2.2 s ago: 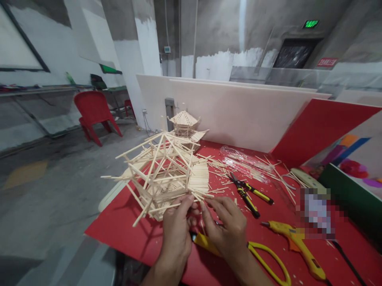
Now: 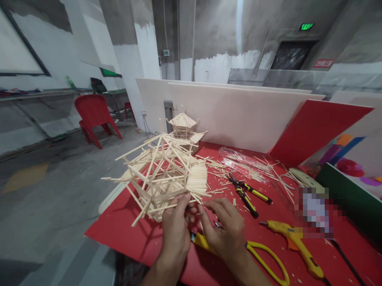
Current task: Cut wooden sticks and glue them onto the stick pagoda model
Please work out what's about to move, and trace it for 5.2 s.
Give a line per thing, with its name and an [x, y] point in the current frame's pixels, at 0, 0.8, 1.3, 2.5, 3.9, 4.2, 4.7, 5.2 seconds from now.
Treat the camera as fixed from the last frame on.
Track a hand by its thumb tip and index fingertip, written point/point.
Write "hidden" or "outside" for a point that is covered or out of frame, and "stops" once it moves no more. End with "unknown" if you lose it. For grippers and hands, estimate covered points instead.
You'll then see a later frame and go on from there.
red and yellow handled scissors: [245, 245] [245, 245] [245, 245] [245, 245] [245, 247] [247, 249] [268, 259] [220, 225]
left hand: [192, 194]/[190, 196] [194, 196]/[191, 199] [195, 197]/[192, 202] [194, 195]/[190, 196] [188, 217]/[186, 214] [185, 226]/[179, 223] [191, 204]/[189, 205] [193, 194]/[190, 197]
right hand: [204, 210]/[204, 206] [204, 208]/[201, 206] [203, 207]/[200, 207] [202, 208]/[200, 209] [263, 279]/[256, 248] [270, 284]/[256, 244] [257, 262]/[263, 237] [217, 228]/[217, 211]

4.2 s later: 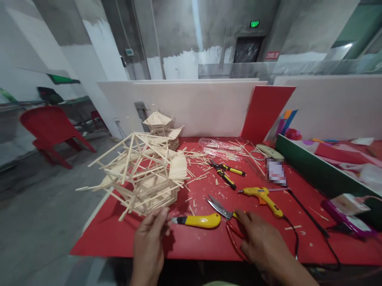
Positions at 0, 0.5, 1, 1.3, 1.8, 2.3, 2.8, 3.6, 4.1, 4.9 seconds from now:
red and yellow handled scissors: [230, 216] [240, 214] [202, 201] [199, 198] [195, 194] [194, 193] [193, 194] [192, 193] [195, 191] [194, 190]
left hand: [170, 210]/[166, 211] [173, 191]/[173, 193] [174, 182]/[173, 187] [176, 181]/[174, 186] [177, 183]/[174, 185] [175, 183]/[172, 186] [174, 186]/[171, 189] [173, 188]/[169, 190] [175, 187]/[172, 188] [176, 186]/[172, 186]
right hand: [250, 237]/[236, 211] [235, 221]/[236, 200] [202, 206]/[199, 192] [201, 203]/[196, 189] [197, 198]/[192, 185] [197, 197]/[191, 184] [195, 198]/[190, 184] [195, 196]/[188, 185] [198, 192]/[191, 184] [197, 192]/[191, 184]

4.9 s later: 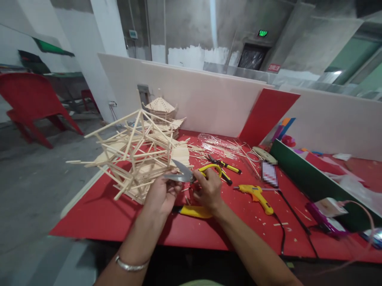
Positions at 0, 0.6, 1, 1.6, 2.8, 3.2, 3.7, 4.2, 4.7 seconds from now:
red and yellow handled scissors: [195, 178] [214, 223] [215, 225] [222, 209] stops
left hand: [177, 171]/[173, 170] [175, 170]/[173, 172] [177, 169]/[174, 172] [177, 167]/[174, 170] [179, 165]/[176, 169] stops
right hand: [196, 181]/[191, 172] [219, 228]/[208, 212] [218, 214]/[218, 220] [185, 174]/[183, 176] [187, 173]/[185, 173] [187, 172]/[186, 172] [187, 172]/[186, 168] stops

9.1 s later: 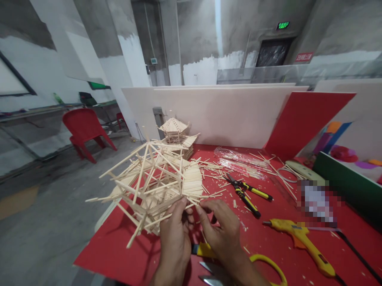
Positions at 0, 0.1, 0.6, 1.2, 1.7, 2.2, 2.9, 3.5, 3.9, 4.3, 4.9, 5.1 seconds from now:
red and yellow handled scissors: [249, 269] [249, 269] [249, 269] [249, 269] [249, 269] [249, 269] [249, 269] [249, 269] outside outside [256, 285] [243, 237]
thin wooden stick: [193, 202] [193, 202] [194, 202] [194, 202] [194, 202] [195, 201] [196, 199] [184, 220] stops
left hand: [188, 198]/[187, 203] [188, 199]/[186, 203] [190, 200]/[189, 207] [190, 200]/[189, 206] [190, 198]/[190, 206] [190, 198]/[190, 205] [192, 197]/[193, 204] [182, 208]/[183, 215] [164, 226]/[171, 228] [180, 247]/[178, 240] [191, 248]/[192, 255] [200, 250]/[204, 245]
right hand: [201, 210]/[200, 208] [201, 210]/[199, 208] [200, 209]/[198, 211] [199, 210]/[198, 212] [201, 208]/[199, 211] [202, 208]/[198, 203] [203, 206]/[199, 202] [227, 230]/[223, 227] [258, 274]/[249, 264] outside/[243, 278] outside/[257, 265] [254, 253]/[242, 227]

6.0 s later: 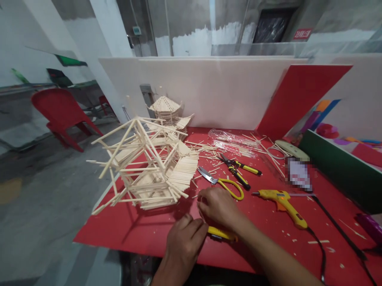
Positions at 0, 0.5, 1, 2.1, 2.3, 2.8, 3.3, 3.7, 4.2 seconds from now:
yellow hot glue gun: [282, 200] [282, 200] [282, 200] [282, 200] [282, 200] [279, 199] [258, 196] [226, 190] [219, 187]
short wooden stick piece: hidden hidden [210, 194] [185, 218] [185, 220] [176, 214] [173, 220] [169, 223] [169, 221]
left hand: [202, 230]/[210, 225] [203, 237]/[207, 236] [201, 220]/[209, 215] [187, 218]/[188, 225] [189, 224]/[187, 225] [182, 226]/[177, 219] [177, 231]/[177, 227] [172, 232]/[175, 232] [172, 229]/[175, 232]
right hand: [203, 200]/[202, 201] [206, 203]/[203, 205] [212, 196]/[208, 200] [199, 228]/[187, 223] [202, 235]/[191, 229] [284, 210]/[284, 210] unknown

